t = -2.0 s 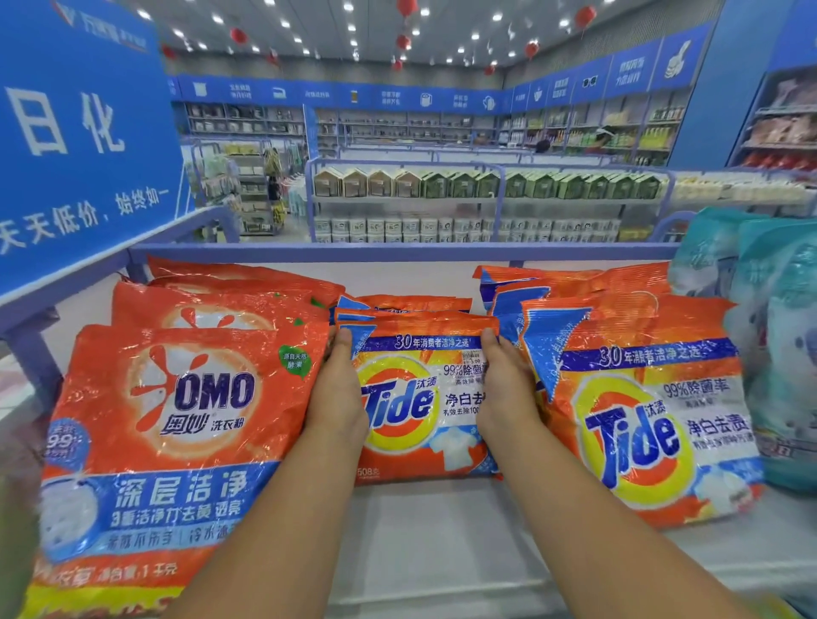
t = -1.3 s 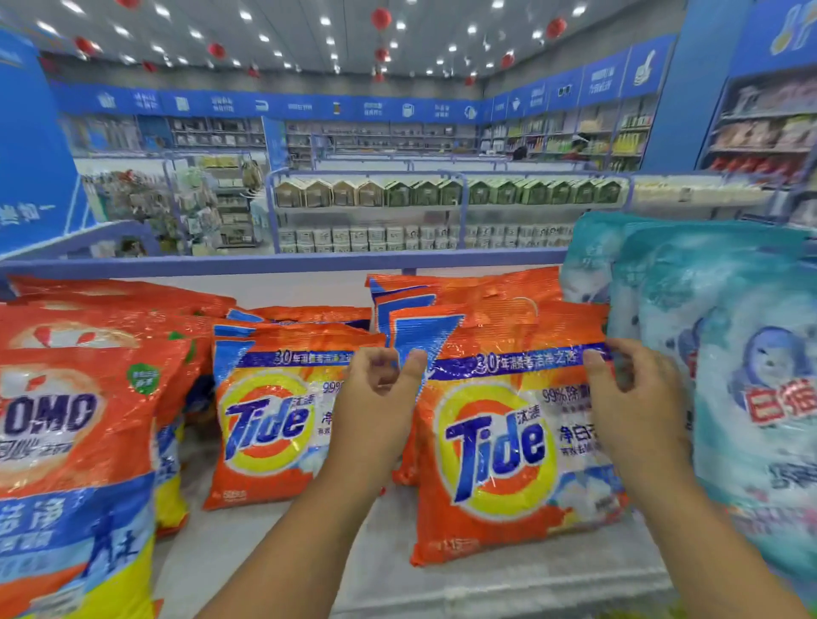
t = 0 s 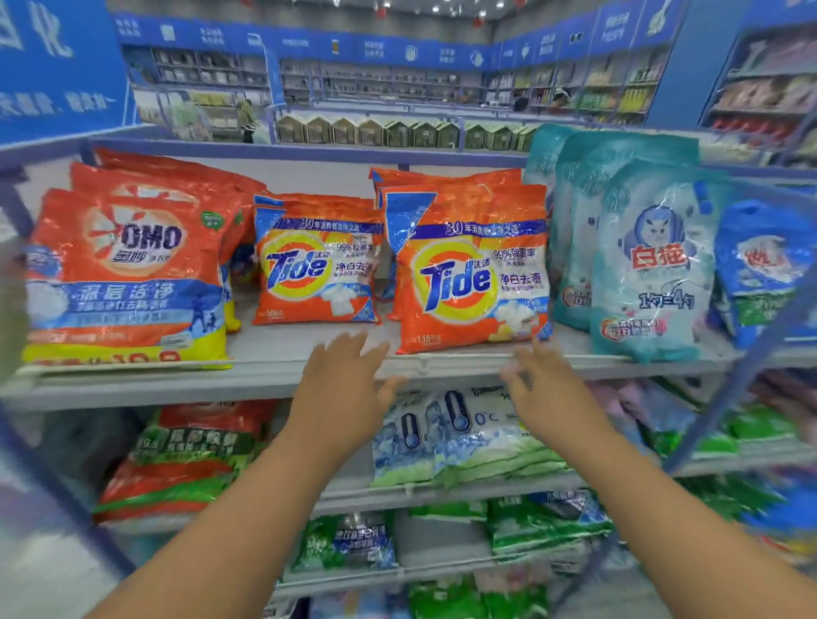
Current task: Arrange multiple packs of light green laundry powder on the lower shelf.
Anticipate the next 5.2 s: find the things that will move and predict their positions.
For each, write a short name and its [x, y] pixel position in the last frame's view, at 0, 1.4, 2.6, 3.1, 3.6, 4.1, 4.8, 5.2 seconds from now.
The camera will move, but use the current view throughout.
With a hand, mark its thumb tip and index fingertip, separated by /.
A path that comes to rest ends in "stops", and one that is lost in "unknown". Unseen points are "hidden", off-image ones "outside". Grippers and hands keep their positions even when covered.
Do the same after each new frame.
light green laundry powder bag: [492, 434] [491, 437] [342, 451] [320, 452] stops
light green laundry powder bag: hidden hidden [509, 426] [494, 432] [489, 436] [507, 421] [566, 413] [573, 414]
left hand: [399, 372]/[385, 336] [458, 394]/[426, 416] [338, 444]/[310, 414] [464, 428]/[441, 421] [473, 413]/[426, 408] [497, 406]/[453, 384] [563, 406]/[532, 382] [479, 406]/[461, 392]
right hand: [501, 369]/[514, 349] [516, 412]/[542, 405] [449, 432]/[441, 434] [534, 422]/[533, 410] [513, 394]/[532, 390] [538, 401]/[538, 397] [606, 389]/[610, 368] [547, 387]/[548, 370]

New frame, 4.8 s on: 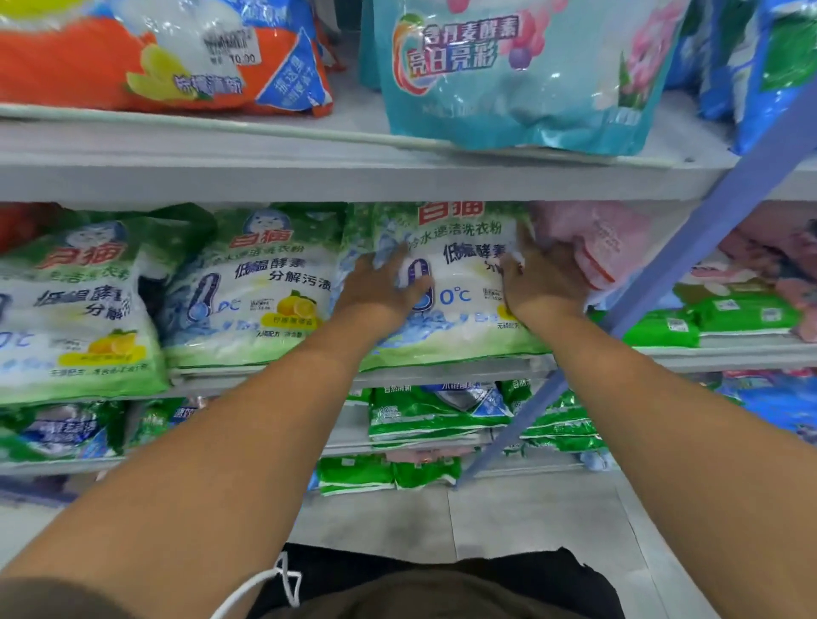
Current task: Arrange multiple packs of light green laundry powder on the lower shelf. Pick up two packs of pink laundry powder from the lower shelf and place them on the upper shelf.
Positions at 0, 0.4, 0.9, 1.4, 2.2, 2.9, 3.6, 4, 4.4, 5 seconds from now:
light green laundry powder bag: [74, 313] [74, 313] [86, 314] [99, 298] [238, 296] [237, 296] [211, 304] stops
light green laundry powder bag: [453, 283] [456, 284] [462, 283] [462, 283] [462, 283] [462, 283] [445, 296] [392, 300] [397, 304] [431, 290]
left hand: [432, 270]/[403, 235] [281, 263]/[270, 242] outside [33, 297]/[42, 305] [206, 240]/[189, 217] [201, 268]/[179, 260] [402, 264]/[388, 260] [331, 251]/[321, 259] [385, 284]/[382, 248] [412, 372]/[379, 328]
right hand: [509, 248]/[529, 217] [408, 239]/[425, 215] [102, 274]/[163, 290] [128, 251]/[153, 232] [269, 252]/[296, 233] [307, 286]/[330, 291] [485, 255]/[513, 249] [452, 263]/[481, 242] [421, 270]/[443, 246] [474, 360]/[482, 318]

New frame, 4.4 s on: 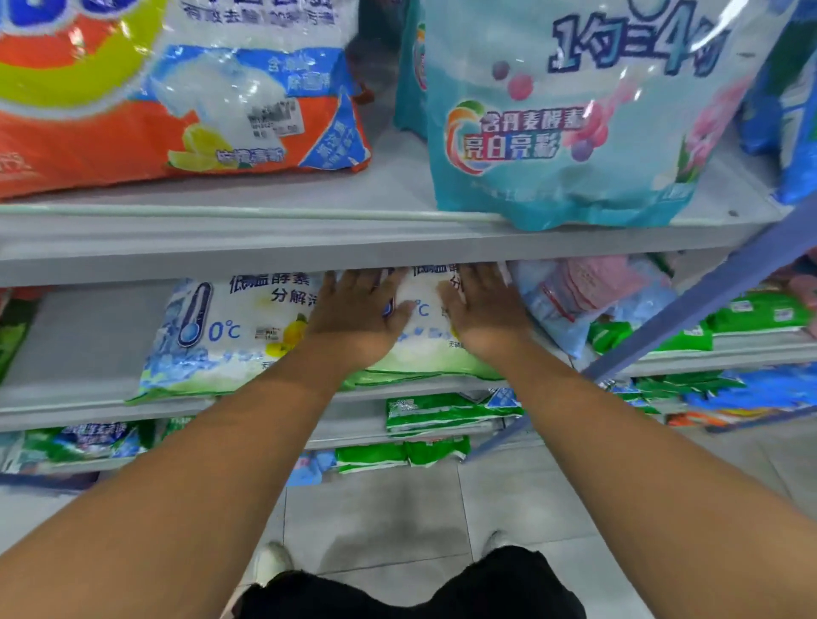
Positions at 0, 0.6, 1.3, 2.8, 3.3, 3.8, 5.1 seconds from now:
light green laundry powder bag: [421, 322] [463, 324] stops
pink and blue OMO bag: [574, 296] [574, 296] [574, 296] [554, 298] [552, 296] [558, 319] [583, 361]
pink and blue OMO bag: [641, 294] [641, 294] [641, 294] hidden hidden [638, 314] [726, 316]
left hand: [408, 302]/[402, 262] [443, 397]/[407, 351] [605, 427]/[536, 389] [562, 305]/[532, 313] [553, 297]/[555, 323] [511, 286]/[506, 298] [541, 365]/[535, 369]
right hand: [443, 285]/[462, 255] [500, 380]/[505, 333] [737, 413]/[720, 365] unknown

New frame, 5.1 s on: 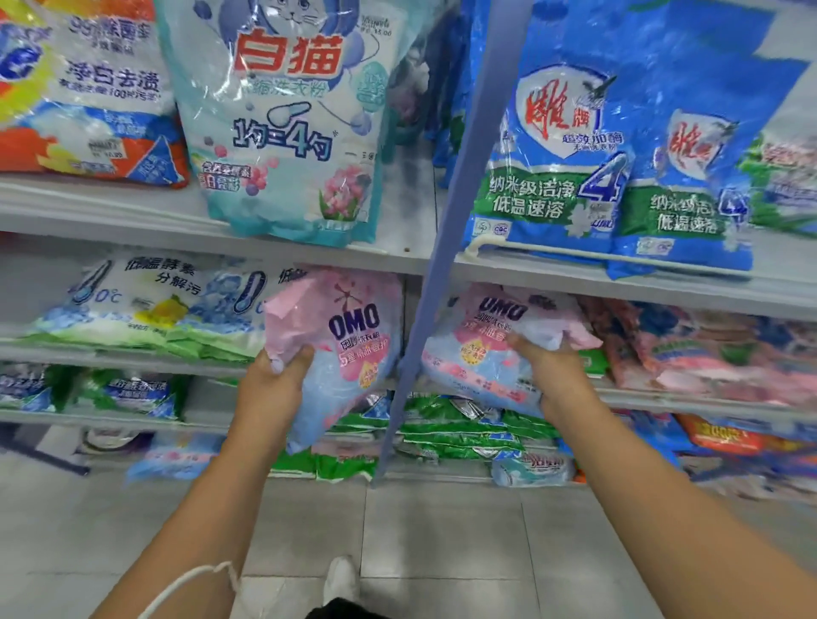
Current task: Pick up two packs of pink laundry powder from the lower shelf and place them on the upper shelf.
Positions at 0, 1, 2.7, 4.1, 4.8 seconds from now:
pink and blue OMO bag: [337, 347] outside outside outside outside
pink and blue OMO bag: [498, 345] outside outside outside outside
left hand: [309, 346]/[304, 348] outside outside outside outside
right hand: [509, 331]/[543, 329] outside outside outside outside

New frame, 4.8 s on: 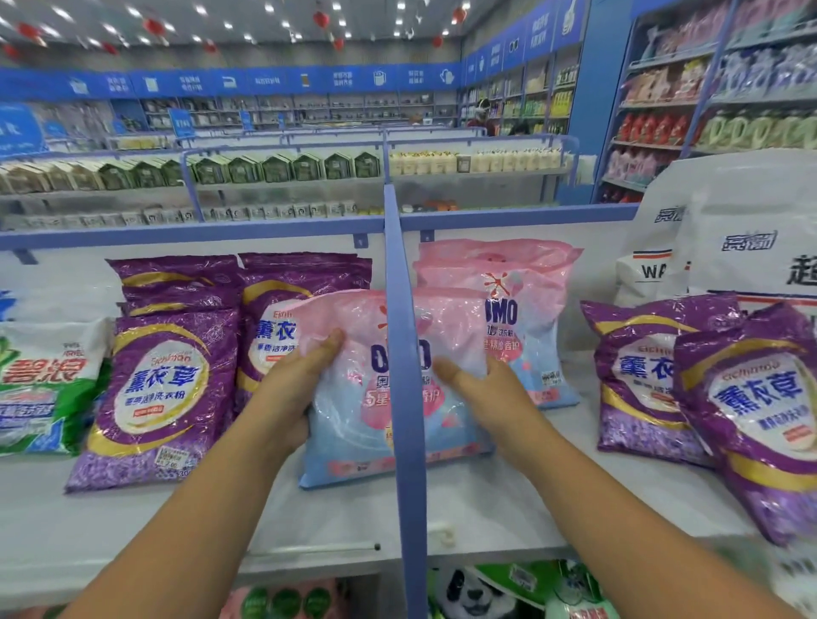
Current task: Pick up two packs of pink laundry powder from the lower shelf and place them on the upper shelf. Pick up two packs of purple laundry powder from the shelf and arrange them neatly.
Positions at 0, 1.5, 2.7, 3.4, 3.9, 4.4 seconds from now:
pink and blue OMO bag: [389, 385] [497, 355] stops
purple lavender powder bag: [645, 376] [645, 376] [645, 376] [647, 364] [679, 395] [752, 487]
purple lavender powder bag: [753, 411] [753, 411] [753, 411] [757, 412] [790, 404] outside
left hand: [347, 334]/[355, 345] [456, 416]/[428, 370] [741, 579]/[622, 494] [672, 410]/[631, 393] [701, 422]/[664, 390] [761, 481]/[725, 455]
right hand: [433, 353]/[441, 350] [525, 382]/[549, 339] [810, 544]/[787, 446] [789, 461]/outside [801, 438]/outside outside

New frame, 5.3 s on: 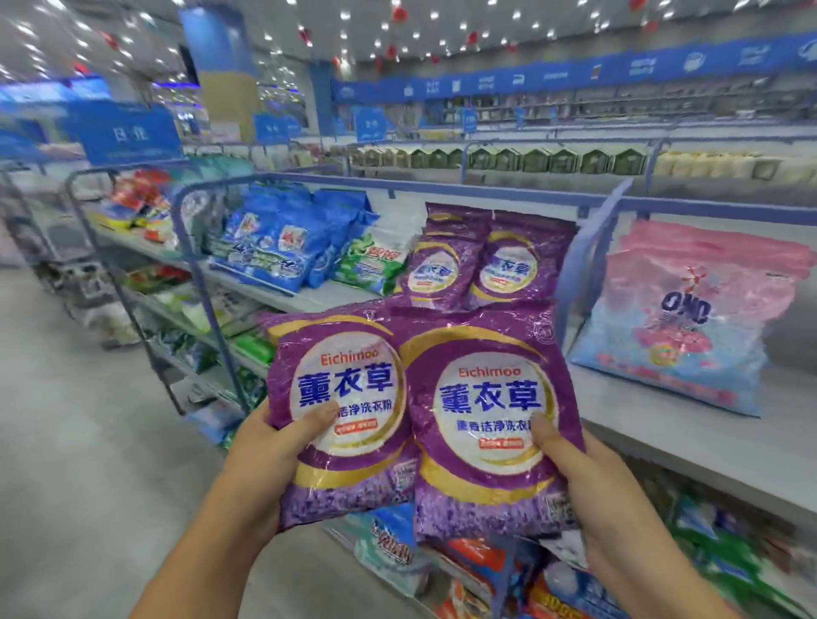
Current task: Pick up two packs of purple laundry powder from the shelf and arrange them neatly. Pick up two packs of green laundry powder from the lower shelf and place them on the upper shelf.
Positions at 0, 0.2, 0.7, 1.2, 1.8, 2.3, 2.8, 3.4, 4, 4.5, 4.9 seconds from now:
purple lavender powder bag: [342, 411] [329, 381] [369, 292] [429, 287] [432, 287] [435, 280] [437, 285] [437, 285] [437, 285] [437, 285] hidden
purple lavender powder bag: [490, 415] [470, 380] [480, 292] [509, 295] [513, 295] [515, 287] stops
green and white laundry powder bag: [760, 565] [760, 565] [760, 565] [760, 565] [760, 565] [760, 565] [760, 565] [760, 565] [760, 565] [771, 566] [773, 577]
left hand: [338, 414]/[336, 390] [318, 379]/[318, 361] [359, 283]/[361, 274] [414, 269]/[408, 254] [420, 320]/[442, 278] [425, 316]/[441, 270] [386, 332]/[398, 311] [450, 488]/[463, 441] [599, 564]/[606, 507] [632, 514]/[597, 495] [710, 547]/[696, 510]
right hand: [527, 415]/[511, 415] [492, 377]/[483, 382] [496, 285]/[486, 291] [509, 281]/[527, 288] [471, 314]/[491, 281] [464, 322]/[490, 289] [424, 345]/[454, 336] [510, 512]/[557, 489] [644, 592]/[701, 587] [708, 531]/[690, 556] [754, 586]/[746, 595]

